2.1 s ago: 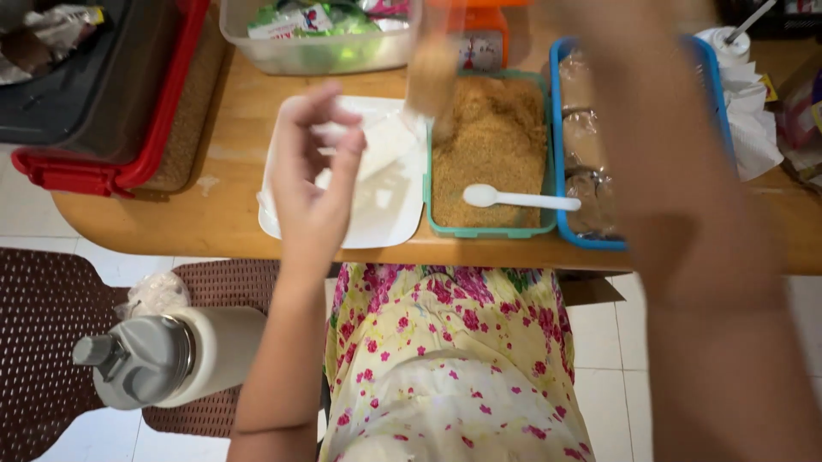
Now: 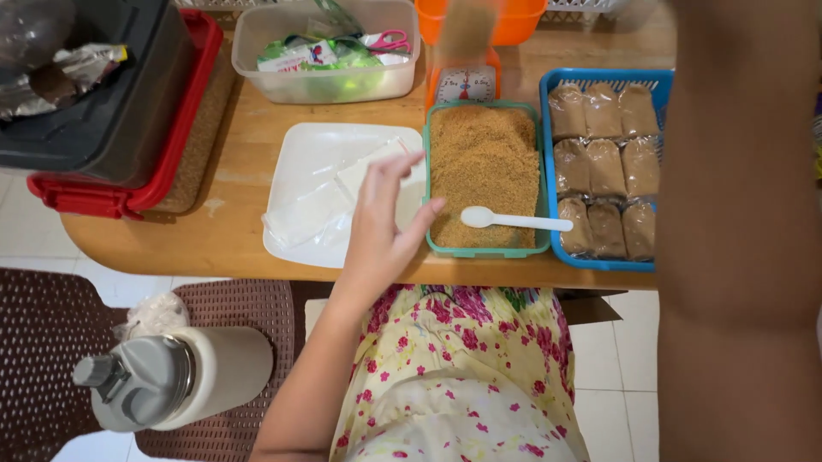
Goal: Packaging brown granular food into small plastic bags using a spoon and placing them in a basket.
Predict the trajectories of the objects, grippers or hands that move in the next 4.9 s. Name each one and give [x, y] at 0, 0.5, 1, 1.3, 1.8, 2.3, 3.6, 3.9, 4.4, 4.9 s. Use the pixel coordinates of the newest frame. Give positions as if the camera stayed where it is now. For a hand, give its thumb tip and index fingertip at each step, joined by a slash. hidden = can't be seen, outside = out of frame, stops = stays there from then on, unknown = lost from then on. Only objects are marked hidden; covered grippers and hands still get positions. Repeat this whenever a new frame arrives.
clear plastic bag of brown granules: hidden [433, 267] [426, 264] [433, 273] [436, 285] [438, 289] [441, 292] [443, 296] [454, 285] [439, 286]
left hand: [442, 200]/[423, 148] [431, 216]/[458, 224] [409, 218]/[437, 185] [430, 227]/[457, 202] [421, 221]/[458, 198] [444, 252]/[484, 238] [441, 230]/[471, 240] [435, 235]/[464, 258] [453, 297]/[464, 325] [433, 314]/[480, 270]

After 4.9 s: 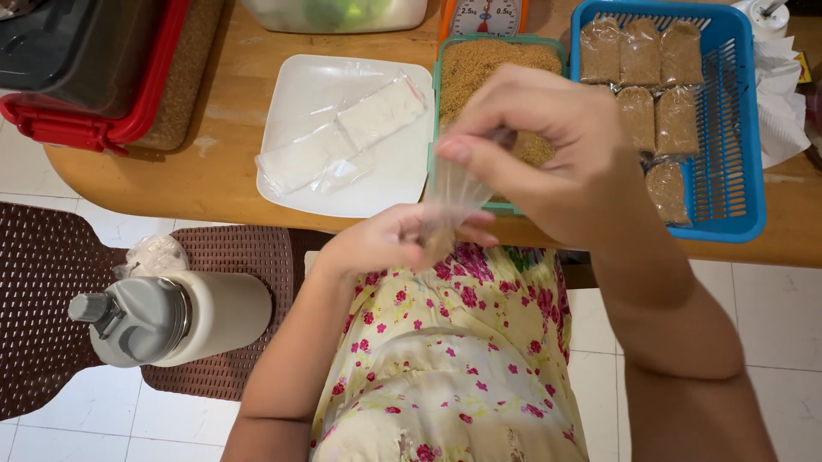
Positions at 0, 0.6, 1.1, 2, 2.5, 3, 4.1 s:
clear plastic bag of brown granules: [443, 228] [428, 168] [403, 148] [407, 127] [403, 129] [429, 200] [438, 234]
left hand: [435, 260]/[488, 217] [425, 188]/[416, 201] [376, 153]/[364, 162] [354, 106]/[336, 122] [381, 156]/[361, 170] [445, 218]/[460, 211] [435, 191]/[470, 196]
right hand: [445, 139]/[452, 154] [545, 77]/[537, 75] [501, 152]/[502, 144] [495, 146]/[494, 144] [554, 86]/[551, 51] [536, 100]/[517, 97] [481, 221]/[430, 133]

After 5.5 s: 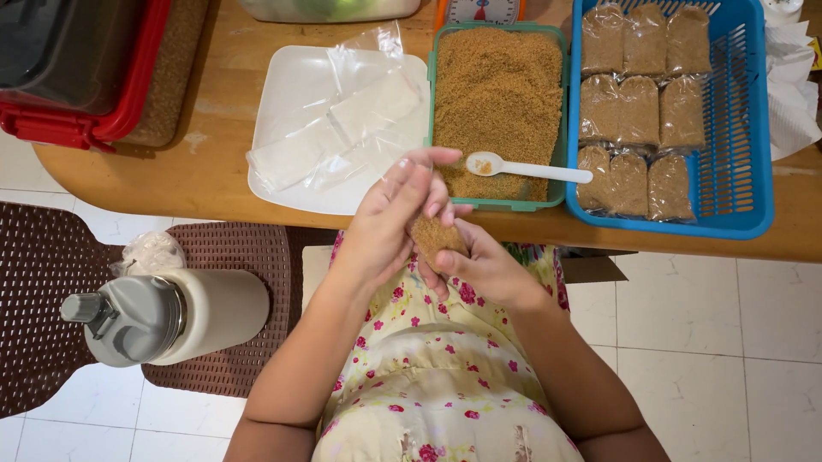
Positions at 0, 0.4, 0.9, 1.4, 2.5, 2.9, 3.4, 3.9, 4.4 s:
clear plastic bag of brown granules: [437, 237] [438, 244] [432, 249] [413, 241] [439, 253] [438, 253] [437, 259] [424, 292] [433, 287]
left hand: [417, 164]/[457, 156] [409, 165]/[442, 197] [400, 172]/[425, 208] [377, 149]/[397, 185] [417, 177]/[445, 201] [415, 175]/[440, 204] [455, 250]/[461, 279] [461, 239]/[465, 275] [454, 235]/[473, 256]
right hand: [429, 256]/[422, 260] [417, 245]/[422, 263] [409, 252]/[421, 260] [406, 259]/[420, 261] [422, 252]/[424, 233] [411, 246]/[417, 239] [444, 239]/[416, 228] [528, 213]/[442, 157] [495, 185]/[442, 207]

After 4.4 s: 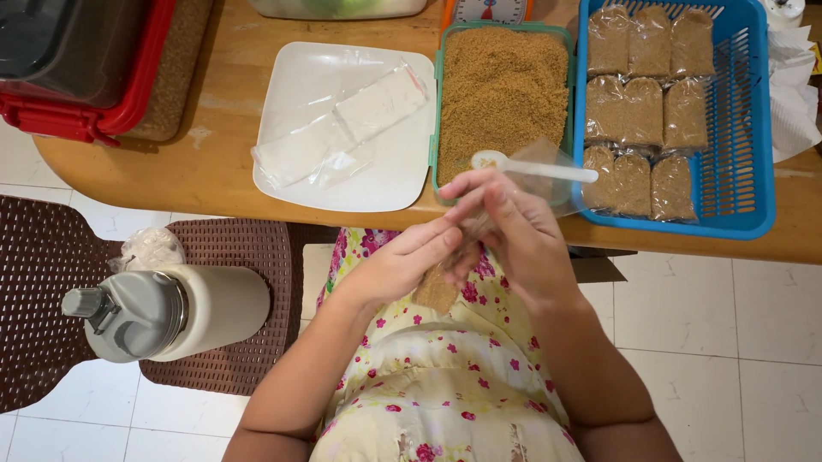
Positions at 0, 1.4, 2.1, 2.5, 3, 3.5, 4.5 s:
clear plastic bag of brown granules: [439, 284] [453, 217] [458, 224] [457, 227] [444, 221] [434, 215] [440, 214]
left hand: [459, 231]/[479, 252] [434, 163]/[454, 191] [430, 172]/[455, 192] [430, 173]/[453, 196] [428, 162]/[446, 189] [409, 159]/[430, 179] [423, 161]/[448, 180]
right hand: [503, 181]/[449, 204] [450, 226]/[443, 247] [438, 222]/[438, 227] [438, 224]/[441, 230] [428, 245]/[433, 175] [424, 238]/[429, 241] [431, 230]/[425, 223]

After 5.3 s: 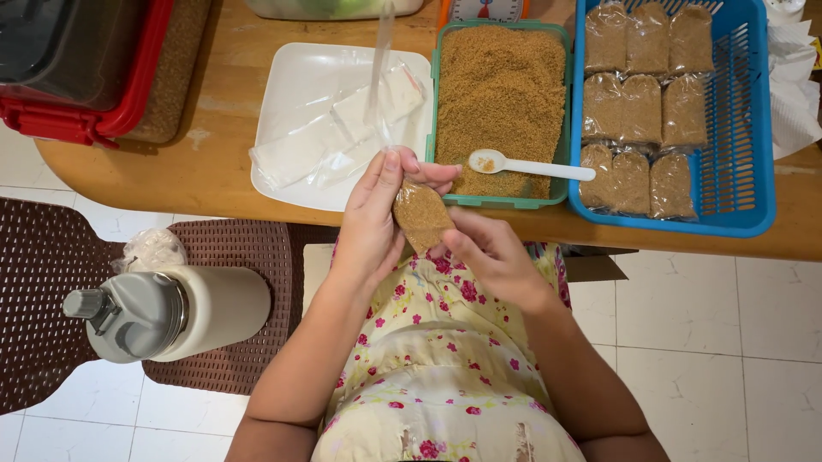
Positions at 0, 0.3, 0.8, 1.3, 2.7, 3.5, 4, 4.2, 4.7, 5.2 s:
clear plastic bag of brown granules: [421, 216] [436, 224] [441, 230] [452, 250] [454, 241] [518, 243] [458, 236] [464, 233] [408, 189] [443, 199]
left hand: [390, 155]/[414, 169] [431, 171]/[456, 192] [425, 177]/[452, 196] [459, 222]/[463, 254] [447, 238]/[443, 247] [501, 217]/[515, 207] [421, 217]/[460, 207] [431, 228]/[468, 213] [442, 231]/[439, 210] [448, 226]/[450, 199]
right hand: [447, 229]/[427, 224] [432, 216]/[428, 174] [439, 229]/[446, 178] [464, 224]/[434, 186] [438, 248]/[470, 208] [458, 215]/[452, 190] [480, 215]/[464, 246] [483, 207]/[474, 237] [437, 213]/[434, 188] [459, 196]/[464, 163]

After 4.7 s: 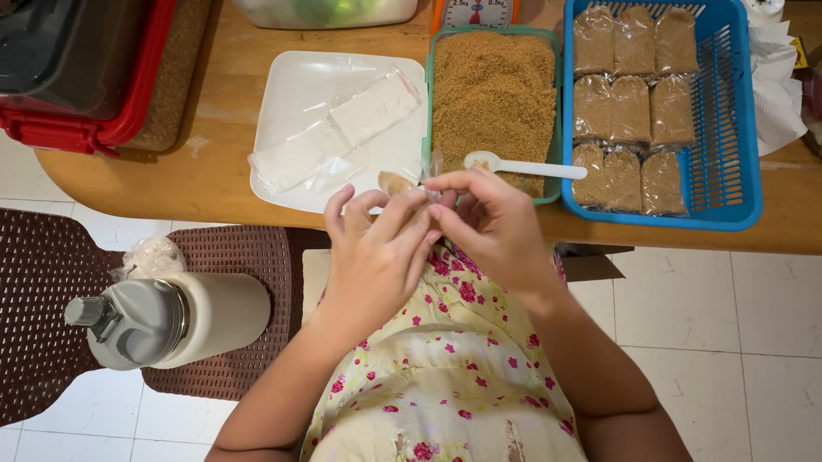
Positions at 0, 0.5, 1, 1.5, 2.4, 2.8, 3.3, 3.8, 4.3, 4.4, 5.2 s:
clear plastic bag of brown granules: [403, 190] [438, 199] [439, 217] [428, 233] [429, 250] [438, 231] [444, 255] [452, 245] [427, 217] [430, 216] [453, 215]
left hand: [437, 230]/[435, 210] [443, 226]/[445, 200] [451, 230]/[447, 209] [442, 184]/[432, 162] [411, 145]/[391, 98] [459, 233]/[453, 174] [459, 221]/[469, 216] [463, 247]/[465, 212] [435, 212]/[427, 201] [437, 210]/[430, 191] [448, 242]/[437, 223]
right hand: [432, 213]/[429, 189] [454, 196]/[457, 164] [461, 202]/[468, 188] [449, 200]/[438, 216] [431, 210]/[417, 213] [455, 185]/[448, 187] [469, 185]/[469, 194] [484, 151]/[485, 162] [429, 230]/[435, 213] [427, 233]/[436, 222] [452, 203]/[459, 210]

